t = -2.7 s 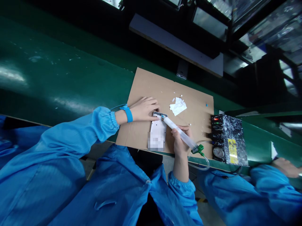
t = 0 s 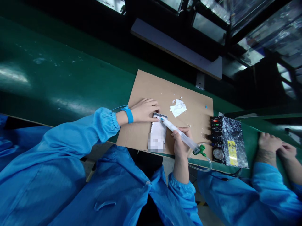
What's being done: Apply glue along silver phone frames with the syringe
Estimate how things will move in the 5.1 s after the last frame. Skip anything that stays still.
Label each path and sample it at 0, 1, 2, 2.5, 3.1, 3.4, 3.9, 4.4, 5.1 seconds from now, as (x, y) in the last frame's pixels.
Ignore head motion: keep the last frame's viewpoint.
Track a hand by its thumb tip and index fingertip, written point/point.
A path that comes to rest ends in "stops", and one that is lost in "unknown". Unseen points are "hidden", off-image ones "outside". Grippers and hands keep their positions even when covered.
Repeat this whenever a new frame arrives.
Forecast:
white glue syringe with green cap: (182, 136) (181, 135) (180, 134) (179, 134) (180, 134) (180, 134) (185, 136) (186, 136) (196, 136)
silver phone frame: (158, 133) (158, 134) (158, 133) (158, 133) (158, 133) (158, 132) (158, 132) (144, 43) (144, 43)
left hand: (159, 121)/(157, 114) (159, 120)/(157, 114) (159, 120)/(157, 114) (159, 120)/(157, 114) (159, 120)/(157, 114) (159, 120)/(157, 114) (156, 125)/(160, 106) (116, 61)/(114, 57) (141, 86)/(138, 76)
right hand: (174, 130)/(177, 131) (173, 129)/(175, 131) (172, 129)/(175, 130) (172, 128)/(175, 129) (172, 129)/(176, 131) (174, 129)/(177, 131) (179, 128)/(180, 130) (182, 129)/(182, 130) (193, 130)/(192, 129)

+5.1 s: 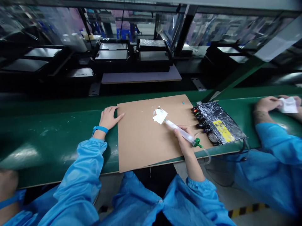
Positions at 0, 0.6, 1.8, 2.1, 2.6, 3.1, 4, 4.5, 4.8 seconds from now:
white glue syringe with green cap: (181, 132) (178, 133) (177, 133) (175, 134) (175, 134) hidden hidden hidden (167, 136)
silver phone frame: hidden hidden (77, 98) (99, 102) (140, 133) (155, 140) stops
left hand: (123, 114)/(119, 108) (123, 114)/(119, 108) (80, 101)/(62, 101) (102, 109)/(87, 103) (133, 134)/(130, 121) (153, 136)/(150, 121) stops
right hand: (175, 129)/(177, 128) (170, 131)/(172, 129) (170, 131)/(171, 128) stops

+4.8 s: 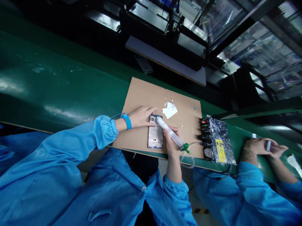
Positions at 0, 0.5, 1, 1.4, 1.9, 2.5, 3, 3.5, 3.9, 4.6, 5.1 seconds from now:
right hand: (164, 128)/(168, 128) (165, 128)/(168, 129) (165, 128)/(168, 128) (171, 127)/(170, 125) (227, 121)/(220, 120) (233, 127)/(239, 134) unknown

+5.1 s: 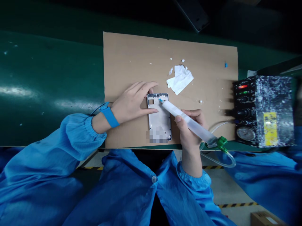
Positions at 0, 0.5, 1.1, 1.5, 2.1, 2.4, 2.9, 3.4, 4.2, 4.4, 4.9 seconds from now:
white glue syringe with green cap: (191, 123) (191, 123) (189, 123) (189, 123) (188, 122) (187, 121) (186, 121) (188, 122) (193, 122) (198, 123) (199, 123)
silver phone frame: (159, 118) (157, 120) (156, 121) (155, 121) (153, 120) (153, 120) (153, 119) (154, 119) (153, 120) (152, 120) hidden
left hand: (157, 111)/(159, 87) (157, 111)/(159, 87) (157, 111)/(159, 86) (157, 111)/(159, 86) (158, 111)/(159, 87) (158, 111)/(159, 86) (158, 110)/(159, 86) (158, 111)/(159, 87) (157, 111)/(159, 86) (157, 110)/(158, 85) (68, 29)/(52, 17)
right hand: (175, 116)/(182, 115) (175, 116)/(181, 115) (175, 116)/(181, 115) (174, 116)/(180, 115) (172, 116)/(179, 114) (172, 115)/(179, 113) (172, 115)/(178, 113) (173, 116)/(179, 114) (178, 115)/(185, 115) (186, 114)/(190, 115) (189, 114)/(191, 114)

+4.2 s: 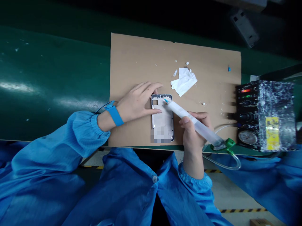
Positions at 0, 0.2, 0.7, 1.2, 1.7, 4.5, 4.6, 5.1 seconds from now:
white glue syringe with green cap: (196, 124) (201, 125) (202, 125) (206, 120) (207, 119) (200, 117) stops
silver phone frame: (162, 119) (162, 118) outside stops
silver phone frame: hidden hidden hidden hidden hidden outside (78, 8) (146, 107)
left hand: (161, 111)/(163, 87) (160, 111)/(163, 86) (78, 29)/(63, 17) (135, 72)/(135, 63) (134, 72)/(134, 63) (82, 108)/(67, 65) (112, 120)/(106, 85) (129, 97)/(132, 80)
right hand: (182, 116)/(188, 117) (190, 115)/(193, 116) (193, 115)/(194, 116) (198, 112)/(202, 110) (196, 113)/(205, 108) (193, 114)/(196, 103) (194, 113)/(196, 103) (191, 113)/(193, 103)

